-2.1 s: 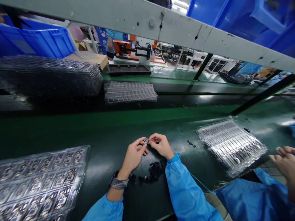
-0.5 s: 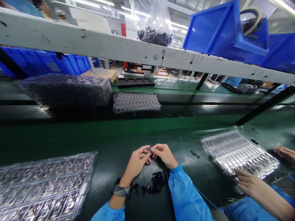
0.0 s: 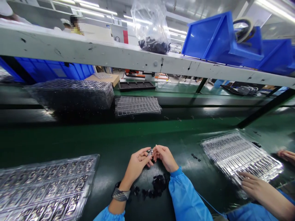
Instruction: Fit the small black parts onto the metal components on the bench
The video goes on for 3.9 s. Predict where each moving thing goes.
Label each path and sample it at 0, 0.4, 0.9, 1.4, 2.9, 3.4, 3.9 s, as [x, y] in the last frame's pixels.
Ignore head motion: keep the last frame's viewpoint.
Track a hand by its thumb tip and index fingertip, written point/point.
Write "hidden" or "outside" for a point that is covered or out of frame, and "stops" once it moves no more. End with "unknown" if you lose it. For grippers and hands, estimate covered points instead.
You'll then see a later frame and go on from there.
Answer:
small metal component: [151, 152] [149, 153] [132, 167] outside hidden hidden hidden
left hand: [153, 156]/[152, 149] [154, 157]/[152, 150] [132, 175]/[129, 163] outside outside/[124, 212] unknown
right hand: [155, 146]/[152, 153] [152, 152]/[152, 155] [155, 149]/[155, 150] [152, 152]/[154, 152] [154, 151]/[155, 152] stops

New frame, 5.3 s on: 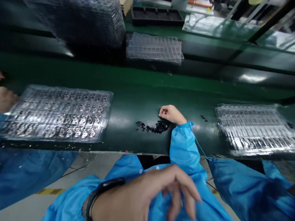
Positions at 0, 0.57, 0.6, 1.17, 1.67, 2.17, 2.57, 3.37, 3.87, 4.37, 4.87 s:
small metal component: hidden hidden hidden hidden hidden [149, 85] [152, 97] [156, 103] stops
left hand: outside/[199, 195] [153, 79]/[153, 81] [154, 78]/[154, 80] [165, 74]/[161, 70] [160, 76]/[160, 70] [148, 83]/[147, 82] [151, 99]/[151, 95] [155, 104]/[156, 101] stops
right hand: [160, 115]/[161, 116] [161, 122]/[161, 120] [161, 122]/[161, 120] [160, 119]/[158, 117] [157, 112]/[159, 111] [157, 108]/[161, 108] [159, 100]/[161, 101] [159, 105]/[161, 104] stops

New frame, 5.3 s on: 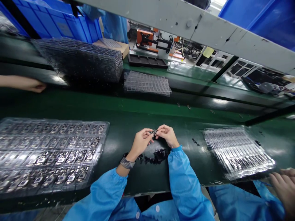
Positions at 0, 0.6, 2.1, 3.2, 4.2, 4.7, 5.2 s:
small metal component: [154, 133] [154, 133] [154, 133] [80, 147] hidden hidden hidden
left hand: [154, 134]/[153, 132] [155, 135]/[152, 133] [157, 137]/[156, 130] [86, 141]/[80, 146] [143, 109]/[142, 111] [158, 102]/[153, 101] [149, 104]/[146, 104]
right hand: [156, 133]/[158, 131] [156, 133]/[157, 131] [155, 129]/[155, 133] [158, 129]/[156, 132] [142, 155]/[142, 154] [146, 150]/[146, 146] [149, 142]/[148, 140]

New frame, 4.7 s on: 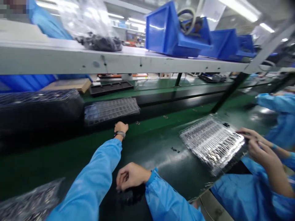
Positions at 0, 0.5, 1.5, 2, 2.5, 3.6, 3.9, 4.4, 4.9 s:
small metal component: hidden [114, 131] [125, 162] [124, 159] [124, 156] stops
left hand: [130, 124]/[125, 124] [116, 131]/[114, 132] [124, 170]/[124, 160] unknown
right hand: [119, 192]/[119, 186] [123, 178]/[122, 175] [124, 166]/[127, 158] [128, 165]/[128, 157] [128, 161]/[129, 157] [127, 157]/[128, 155] [126, 157]/[127, 156] [124, 159]/[123, 158] [123, 158]/[126, 154]

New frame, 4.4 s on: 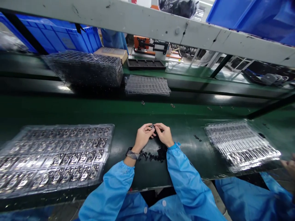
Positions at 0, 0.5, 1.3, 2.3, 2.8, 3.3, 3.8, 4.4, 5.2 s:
small metal component: [153, 126] [154, 126] [155, 127] [59, 160] [87, 145] [86, 146] [88, 143] stops
left hand: [156, 129]/[152, 125] [156, 130]/[154, 125] [156, 131]/[156, 126] [68, 155]/[59, 161] [92, 141]/[85, 146] [91, 143]/[85, 144] [92, 145]/[89, 141] [93, 145]/[90, 140] [93, 141]/[91, 142]
right hand: [155, 127]/[153, 127] [156, 126]/[156, 124] [157, 125]/[156, 128] [148, 152]/[147, 154] [147, 149]/[148, 146] [146, 147]/[146, 143] stops

